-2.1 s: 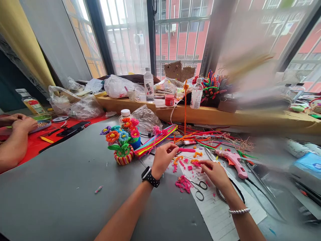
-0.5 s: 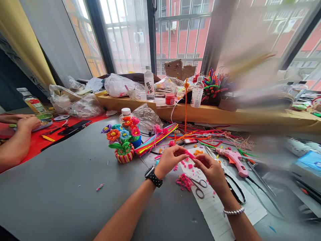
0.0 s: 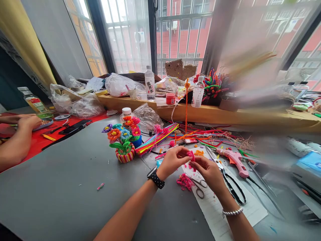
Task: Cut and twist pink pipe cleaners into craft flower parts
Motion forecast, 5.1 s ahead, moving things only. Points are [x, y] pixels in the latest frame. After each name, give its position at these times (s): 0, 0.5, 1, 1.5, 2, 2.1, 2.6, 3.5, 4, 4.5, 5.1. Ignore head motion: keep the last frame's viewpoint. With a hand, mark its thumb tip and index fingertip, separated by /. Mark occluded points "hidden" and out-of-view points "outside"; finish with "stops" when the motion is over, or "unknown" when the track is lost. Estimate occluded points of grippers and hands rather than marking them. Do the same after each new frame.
left hand: [192, 158]/[192, 155] [191, 158]/[192, 155] [190, 159]/[191, 158] [194, 158]/[191, 160] [194, 155]/[191, 157] [193, 155]/[191, 158] [189, 150]/[186, 154] [188, 149]/[187, 151] [189, 150]/[187, 152] [193, 157]/[187, 156] [194, 160]/[190, 163]

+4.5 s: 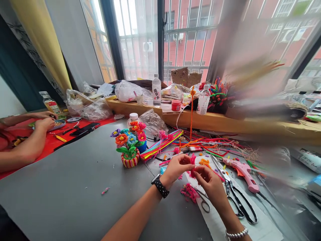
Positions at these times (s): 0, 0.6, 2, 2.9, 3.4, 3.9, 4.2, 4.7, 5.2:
pink pipe cleaner bundle: [193, 165] [196, 166] [207, 160] [209, 160] [210, 163] [209, 163] [206, 164] [205, 163] [201, 164]
left hand: [199, 166]/[193, 165] [200, 170]/[195, 172] [203, 171]/[201, 166] [200, 168]/[201, 169] [199, 169]/[201, 169] [204, 173]/[202, 169] [204, 175]/[204, 171] [200, 171]/[198, 171] [199, 172]/[199, 173]
right hand: [194, 170]/[194, 172] [195, 170]/[192, 173] [206, 166]/[206, 164] [204, 166]/[205, 164] [207, 165]/[208, 163] [205, 165]/[205, 163] [203, 166]/[201, 162] [204, 167]/[202, 158] [217, 161]/[207, 157]

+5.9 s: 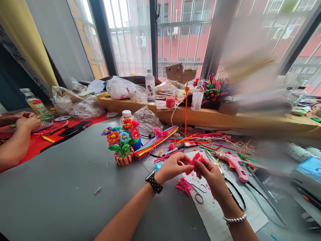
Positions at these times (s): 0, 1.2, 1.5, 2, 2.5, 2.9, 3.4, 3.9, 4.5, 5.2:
pink pipe cleaner bundle: [194, 163] [190, 157] [190, 157] [185, 153] [183, 152] [183, 152] [185, 153] [185, 154] [189, 157] [191, 161]
short pink pipe cleaner pieces: hidden hidden hidden [208, 168] [209, 169] [200, 165] [195, 160] [194, 159] [196, 165] [194, 162]
left hand: [196, 167]/[191, 167] [192, 160]/[190, 164] [194, 164]/[190, 164] [189, 158]/[186, 159] [186, 155]/[184, 157] [186, 154]/[184, 157] [189, 157]/[186, 158] [189, 157]/[186, 158] [191, 161]/[188, 161] [195, 168]/[191, 165]
right hand: [196, 162]/[196, 169] [190, 165]/[185, 169] [190, 165]/[186, 166] [207, 161]/[205, 161] [208, 168]/[207, 169] [203, 162]/[202, 162] [200, 163]/[198, 161] [197, 163]/[196, 164] [197, 165]/[193, 164] [195, 165]/[192, 161]

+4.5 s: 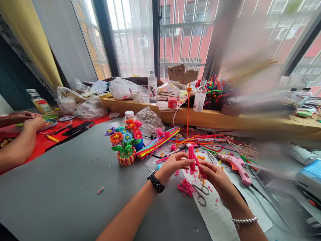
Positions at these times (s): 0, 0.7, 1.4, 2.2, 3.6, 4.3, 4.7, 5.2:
pink pipe cleaner bundle: [192, 158] [194, 162] [189, 157] [191, 155] [199, 162] [198, 163] [200, 165] [201, 167]
short pink pipe cleaner pieces: [199, 167] [197, 163] [206, 160] [206, 163] [202, 162] hidden hidden hidden
left hand: [194, 162]/[191, 162] [198, 170]/[194, 166] [196, 168]/[187, 163] [196, 169]/[191, 157] [197, 168]/[196, 165] [197, 170]/[193, 168] [199, 176]/[197, 169] [199, 180]/[200, 172]
right hand: [200, 166]/[196, 165] [198, 166]/[195, 163] [205, 161]/[206, 160] [205, 160]/[203, 161] [199, 163]/[195, 158] [198, 165]/[193, 162] [200, 163]/[196, 164] [202, 163]/[198, 165]

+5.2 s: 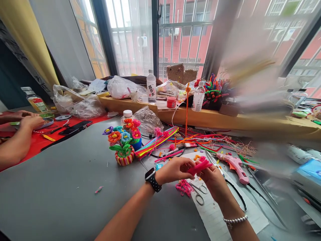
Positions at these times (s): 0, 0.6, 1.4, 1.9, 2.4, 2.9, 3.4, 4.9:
pink pipe cleaner bundle: [199, 166] [198, 162] [196, 164] [194, 163] [189, 158] [193, 161] stops
left hand: [197, 180]/[198, 172] [193, 165]/[194, 160] [190, 161]/[192, 156] [193, 161]/[191, 159] [190, 160]/[189, 155] [196, 167]/[192, 160] [195, 165]/[189, 156] [193, 167]/[191, 155]
right hand: [200, 162]/[196, 164] [197, 165]/[198, 162] [194, 167]/[195, 166] [198, 169]/[193, 165] [195, 171]/[189, 161] [196, 163]/[194, 163] stops

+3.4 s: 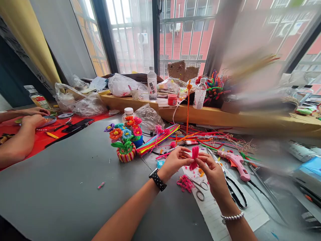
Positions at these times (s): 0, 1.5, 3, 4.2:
pink pipe cleaner bundle: [194, 157] [192, 158] [192, 167] [196, 160]
left hand: [196, 161]/[190, 153] [194, 164]/[192, 152] [191, 160]/[195, 158] [191, 160]/[196, 163]
right hand: [197, 160]/[194, 160] [196, 160]/[194, 160] [194, 164]/[192, 166] [202, 170]/[193, 160]

